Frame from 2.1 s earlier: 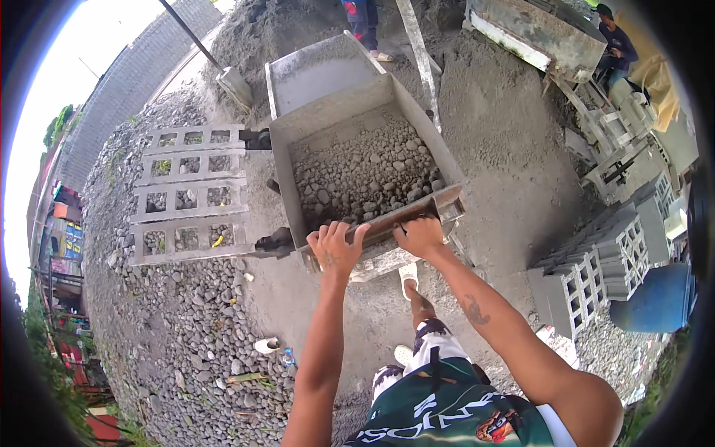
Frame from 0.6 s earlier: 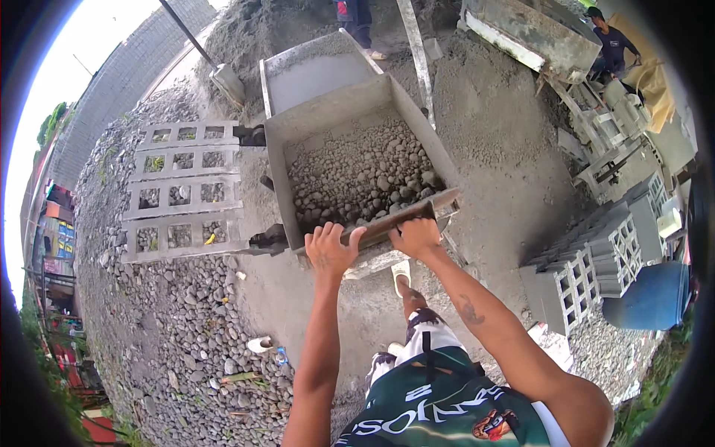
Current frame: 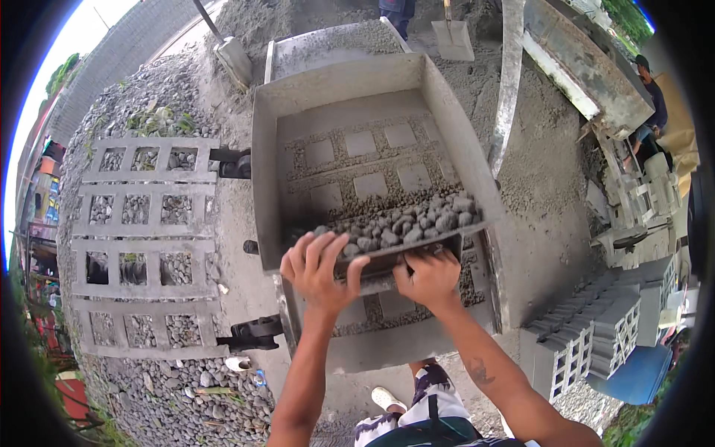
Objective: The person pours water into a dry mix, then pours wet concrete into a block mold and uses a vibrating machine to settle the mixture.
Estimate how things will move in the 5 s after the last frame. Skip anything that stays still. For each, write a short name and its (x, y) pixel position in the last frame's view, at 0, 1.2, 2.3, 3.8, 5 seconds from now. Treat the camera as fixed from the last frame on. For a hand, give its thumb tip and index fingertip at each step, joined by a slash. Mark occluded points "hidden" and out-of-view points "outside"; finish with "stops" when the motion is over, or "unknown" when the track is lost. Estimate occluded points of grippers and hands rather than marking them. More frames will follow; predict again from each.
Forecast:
metal feed box: (366, 165) (382, 269) (377, 224) (364, 173) (349, 93)
left hand: (356, 256)/(339, 241) (379, 358)/(360, 360) (367, 322)/(336, 329) (354, 270)/(325, 274) (332, 142)/(315, 143)
right hand: (399, 260)/(405, 260) (416, 346)/(424, 343) (404, 318)/(414, 312) (392, 274)/(404, 275) (369, 156)/(377, 166)

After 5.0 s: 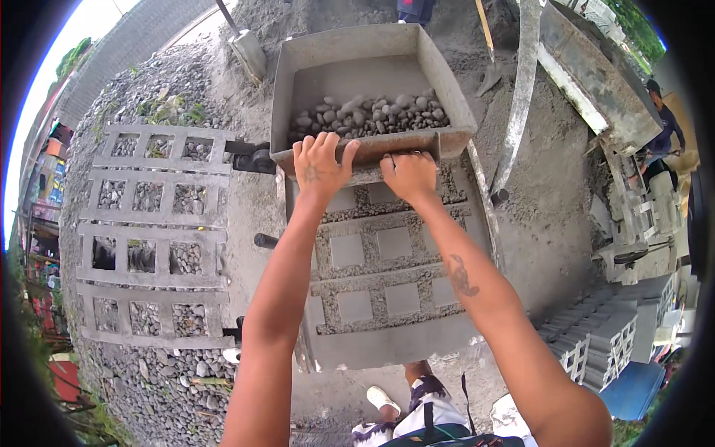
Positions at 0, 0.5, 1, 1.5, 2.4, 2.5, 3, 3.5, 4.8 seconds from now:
metal feed box: (371, 98) (407, 290) (401, 281) (364, 79) (367, 43) stops
hinged metal grid press lid: (154, 232) (154, 232) (154, 232) (154, 232) (163, 213) (170, 203) (397, 202) (398, 214) (257, 185)
left hand: (353, 145)/(336, 145) (390, 352)/(362, 356) (386, 359)/(370, 360) (307, 148)/(293, 131) (85, 312)/(94, 300) (88, 331)/(97, 317) (498, 260)/(472, 216) (474, 225)/(449, 221) (155, 158)/(177, 151)
right hand: (387, 161)/(394, 171) (420, 350)/(429, 342) (415, 354)/(423, 351) (374, 129)/(382, 141) (569, 353)/(573, 348) (600, 370)/(603, 368) (578, 407)/(581, 404) unknown

